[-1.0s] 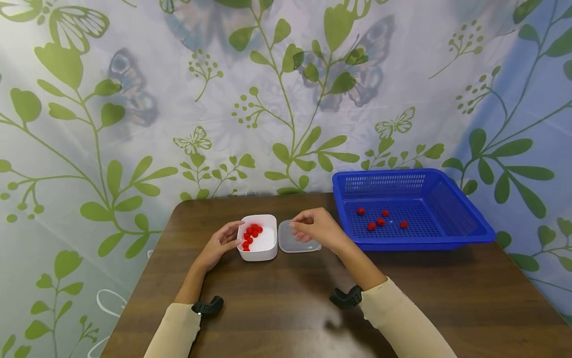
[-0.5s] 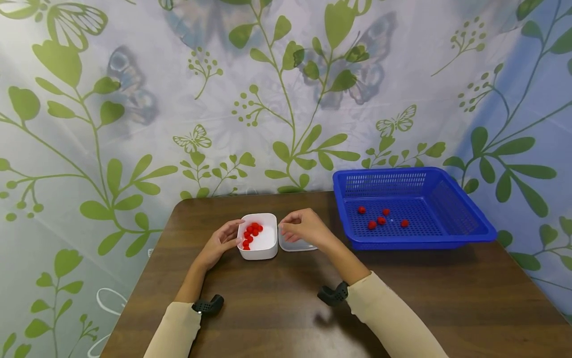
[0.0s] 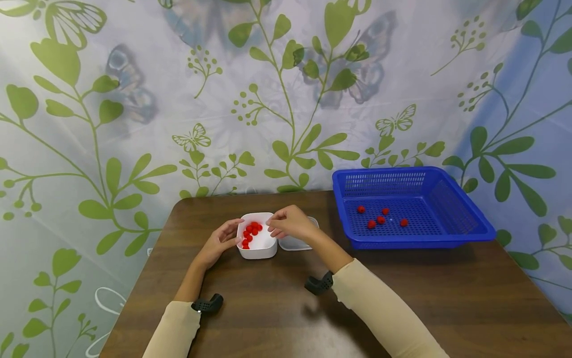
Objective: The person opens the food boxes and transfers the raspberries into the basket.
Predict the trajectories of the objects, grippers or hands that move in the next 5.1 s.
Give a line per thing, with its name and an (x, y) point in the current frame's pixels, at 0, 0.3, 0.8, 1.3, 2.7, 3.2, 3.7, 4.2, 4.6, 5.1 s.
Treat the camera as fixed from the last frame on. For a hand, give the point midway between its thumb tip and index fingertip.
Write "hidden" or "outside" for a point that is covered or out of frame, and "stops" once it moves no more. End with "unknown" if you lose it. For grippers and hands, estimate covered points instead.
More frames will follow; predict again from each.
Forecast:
red raspberry: (248, 238) (248, 238) (248, 238) (248, 238) hidden hidden (249, 240) (249, 235) (252, 232) (259, 229)
right hand: (271, 225) (266, 225) (256, 228) (254, 232) (255, 237) (254, 238) (254, 238) (253, 235) (255, 231) (262, 228)

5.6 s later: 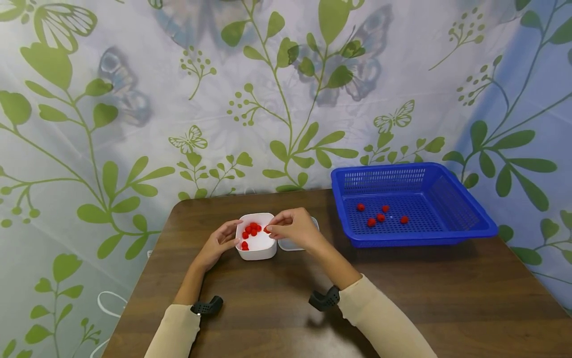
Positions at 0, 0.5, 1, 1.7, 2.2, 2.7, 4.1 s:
red raspberry: (267, 230) (281, 223) (294, 213) (315, 201) (332, 194) (346, 188) (386, 189)
right hand: (271, 229) (285, 222) (298, 211) (321, 199) (339, 191) (353, 185) (395, 187)

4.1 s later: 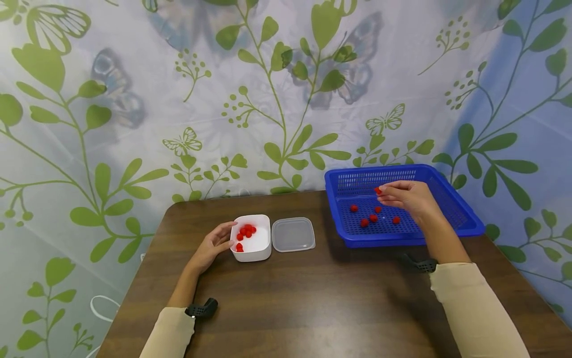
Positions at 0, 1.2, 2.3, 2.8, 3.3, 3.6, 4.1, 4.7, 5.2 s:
red raspberry: (378, 190) (400, 203) (408, 215) stops
right hand: (386, 187) (405, 201) (414, 217) (416, 214) (414, 206) (409, 203) (400, 201) (387, 201) (374, 202)

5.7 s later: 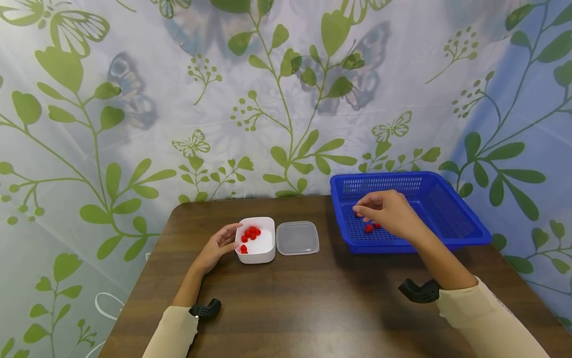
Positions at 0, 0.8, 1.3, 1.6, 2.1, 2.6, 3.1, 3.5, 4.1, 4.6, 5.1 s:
right hand: (360, 212) (325, 220) (313, 221) (304, 222) (287, 228) (280, 228) (271, 229) (262, 236) (253, 243) (250, 245) (250, 247)

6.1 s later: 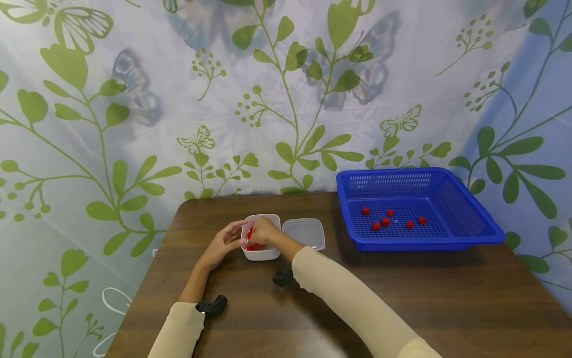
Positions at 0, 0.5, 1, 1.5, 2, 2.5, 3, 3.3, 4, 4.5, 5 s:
red raspberry: (250, 246) (252, 239) (256, 233) (263, 229) (272, 226) (286, 224) (308, 222) (321, 218) (356, 214) (373, 213) (387, 211)
right hand: (255, 244) (255, 240) (259, 234) (266, 230) (276, 227) (291, 225) (312, 222) (327, 219) (362, 214) (380, 213) (393, 211)

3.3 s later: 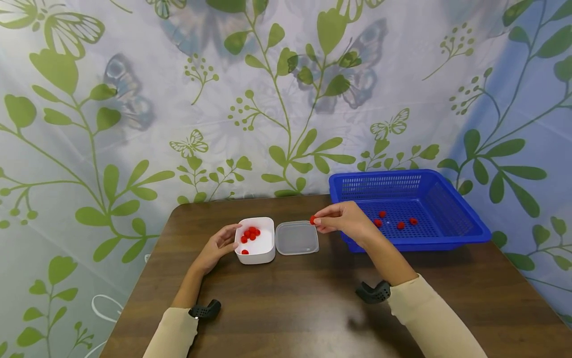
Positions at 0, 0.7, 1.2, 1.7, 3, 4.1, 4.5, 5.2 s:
red raspberry: (314, 220) (348, 215) (364, 214) (378, 212) (390, 220) (387, 225) stops
right hand: (319, 221) (354, 215) (371, 214) (384, 212) (399, 220) (398, 220) (392, 213) (387, 205)

